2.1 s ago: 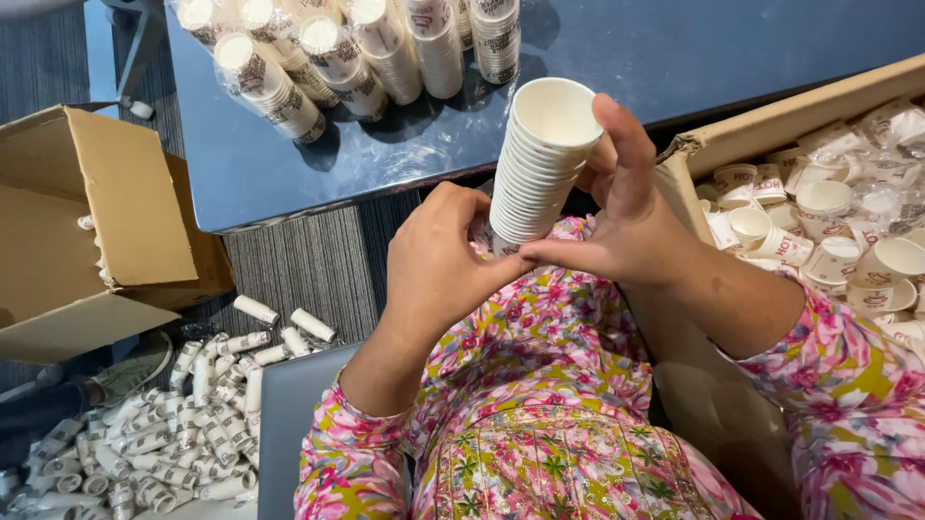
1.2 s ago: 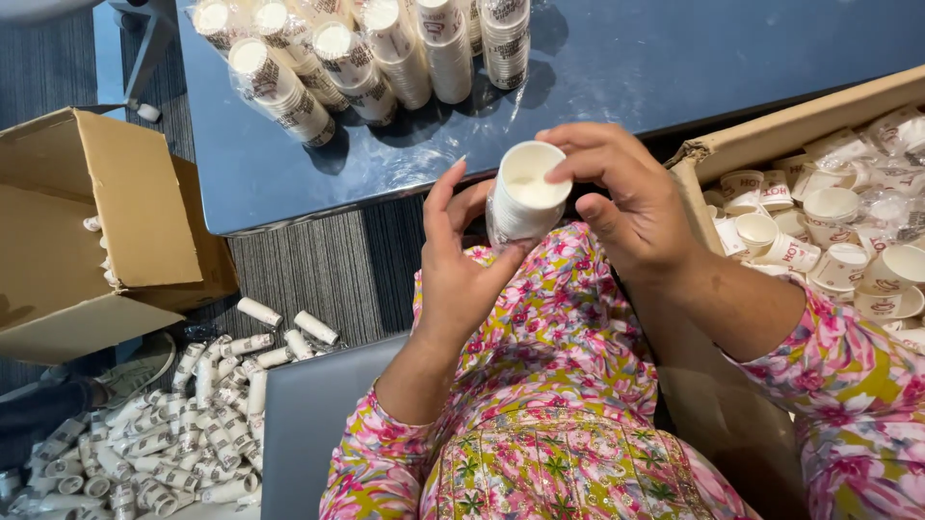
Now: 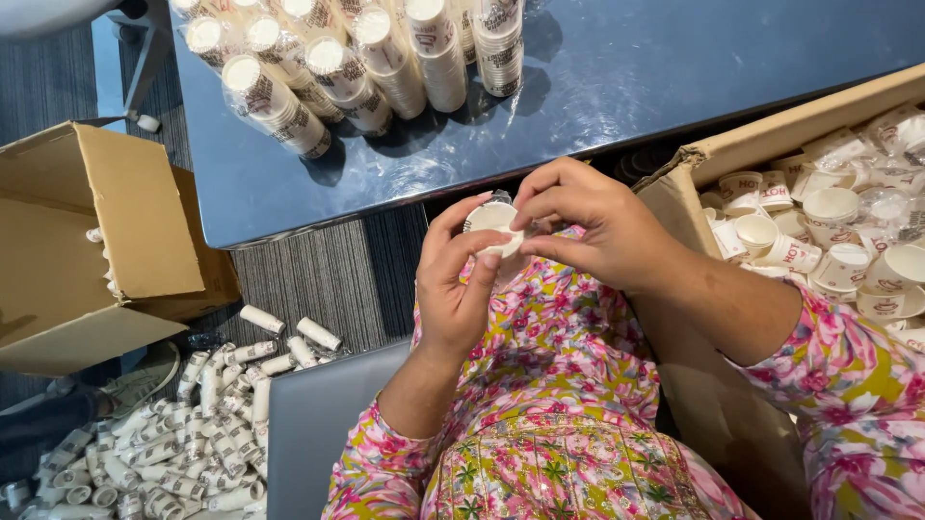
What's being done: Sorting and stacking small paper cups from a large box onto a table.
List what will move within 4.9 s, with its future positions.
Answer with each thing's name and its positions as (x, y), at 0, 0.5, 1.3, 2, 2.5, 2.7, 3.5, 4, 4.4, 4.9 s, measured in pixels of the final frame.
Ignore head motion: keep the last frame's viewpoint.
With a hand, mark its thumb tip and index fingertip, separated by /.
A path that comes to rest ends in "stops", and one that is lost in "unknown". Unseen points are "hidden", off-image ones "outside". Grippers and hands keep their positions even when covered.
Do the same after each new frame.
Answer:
tall stack of paper cups: (493, 240) (498, 262) (532, 296) (553, 292) (544, 291) (594, 262) (550, 320) (186, 214) (199, 163) (398, 69)
clear plastic sleeve: (494, 248) (500, 274) (527, 289) (553, 292) (544, 291) (594, 262) (550, 320) (183, 212) (197, 162) (398, 69)
left hand: (500, 253)/(499, 231) (491, 255)/(498, 244) (491, 281)/(451, 236) (506, 238)/(487, 225) (490, 196)/(490, 177) (526, 203)/(501, 160) (520, 320)/(490, 295) (276, 202)/(197, 199) (276, 174)/(218, 161) (276, 183)/(232, 176)
right hand: (528, 250)/(521, 226) (533, 268)/(523, 247) (540, 214)/(538, 174) (522, 236)/(540, 184) (508, 196)/(503, 184) (537, 150)/(531, 153) (532, 248)/(497, 233) (541, 228)/(516, 222) (538, 249)/(510, 237) (590, 221)/(559, 198)

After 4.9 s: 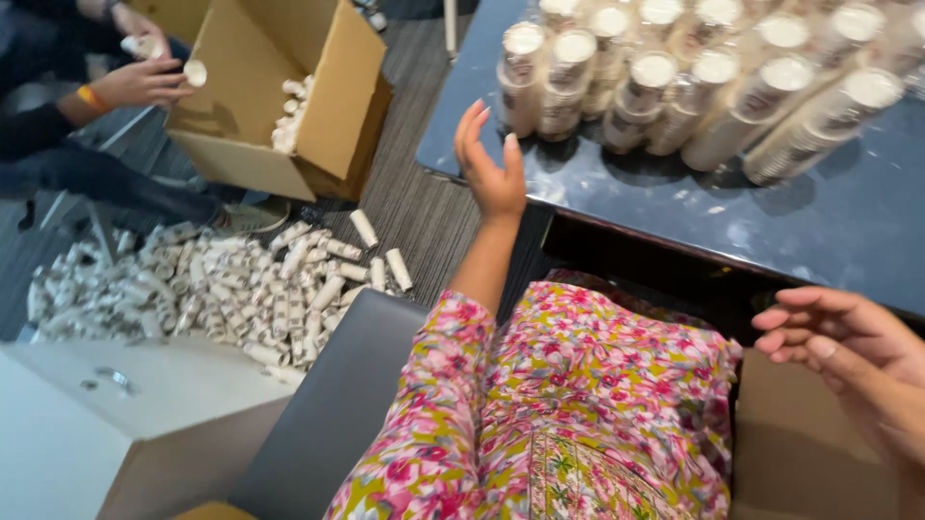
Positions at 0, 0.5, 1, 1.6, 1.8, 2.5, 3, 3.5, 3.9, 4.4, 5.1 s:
left hand: (511, 137)/(484, 113) (744, 305)/(745, 301) outside outside outside outside outside outside outside outside outside
right hand: (808, 343)/(780, 300) outside outside outside outside outside outside outside outside outside outside

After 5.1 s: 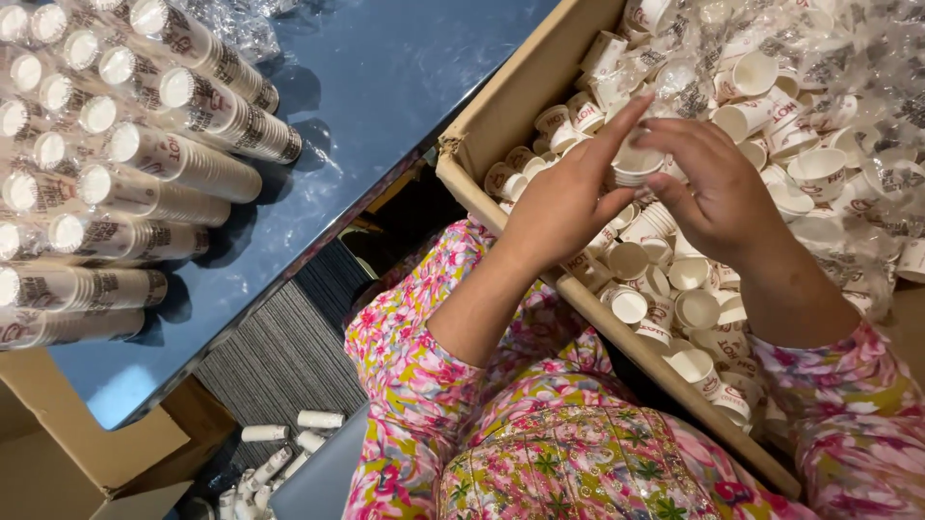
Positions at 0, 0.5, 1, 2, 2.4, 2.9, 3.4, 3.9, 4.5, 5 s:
short stack of paper cups: (634, 156) (618, 138) (622, 149) (615, 126) (630, 146) (628, 142) (626, 145) (620, 141) (628, 154) (609, 121)
small white paper cup: (636, 149) (619, 130) (625, 145) hidden hidden hidden hidden hidden hidden hidden
small white paper cup: hidden (672, 143) (682, 126) (619, 117) hidden hidden hidden hidden hidden hidden
small white paper cup: hidden hidden hidden (660, 152) (686, 119) (632, 132) (635, 136) hidden hidden hidden
small white paper cup: hidden hidden hidden hidden hidden hidden (702, 100) (625, 130) hidden hidden
small white paper cup: hidden hidden hidden hidden hidden hidden hidden hidden (640, 135) (612, 107)
left hand: (647, 196)/(643, 98) (630, 171)/(622, 95) (622, 187)/(615, 91) (620, 168)/(605, 87) (618, 193)/(627, 108) (621, 184)/(629, 103) (622, 188)/(611, 83) (614, 184)/(617, 97) (610, 199)/(627, 88) (606, 171)/(593, 74)
right hand: (646, 176)/(644, 143) (691, 176)/(676, 149) (698, 150)/(720, 117) (656, 182)/(668, 161) (721, 131)/(721, 122) (627, 183)/(633, 164) (721, 126)/(733, 111) (609, 203)/(611, 175) (655, 160)/(645, 150) (577, 230)/(577, 213)

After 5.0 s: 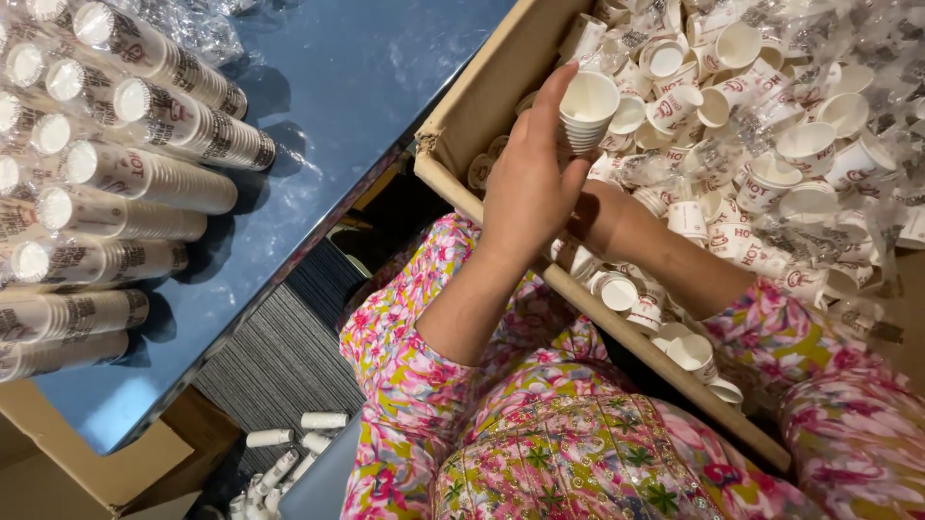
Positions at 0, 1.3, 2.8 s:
short stack of paper cups: (585, 113) (609, 129) (283, 424)
left hand: (585, 163)/(566, 66) (595, 177)/(604, 76) (329, 417)/(236, 427)
right hand: (562, 223)/(561, 206) (639, 137)/(635, 114) (342, 311)/(331, 314)

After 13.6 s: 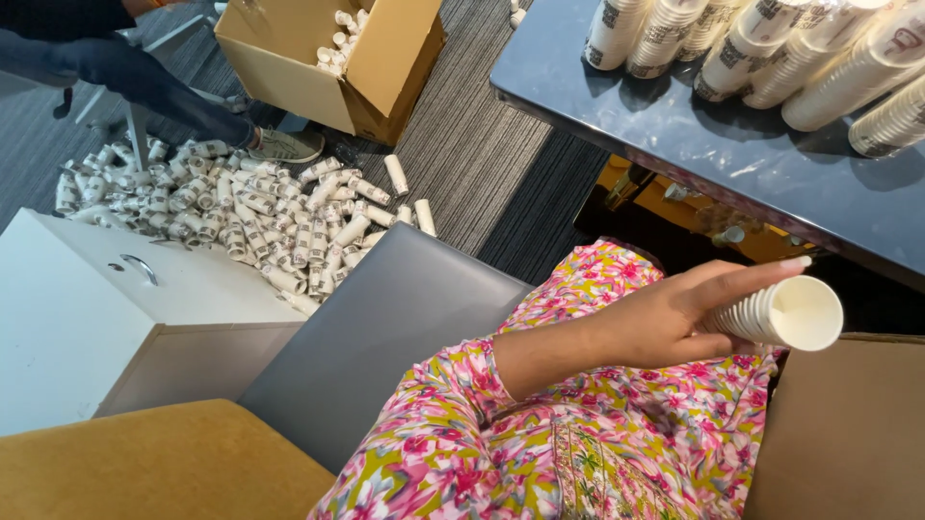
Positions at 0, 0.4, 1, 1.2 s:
short stack of paper cups: (773, 313) (755, 316) (759, 327) (746, 320)
small white paper cup: hidden (825, 311) (853, 329) (796, 318)
left hand: (737, 351)/(787, 269) (744, 361)/(783, 269) (732, 367)/(772, 290) (716, 356)/(769, 281)

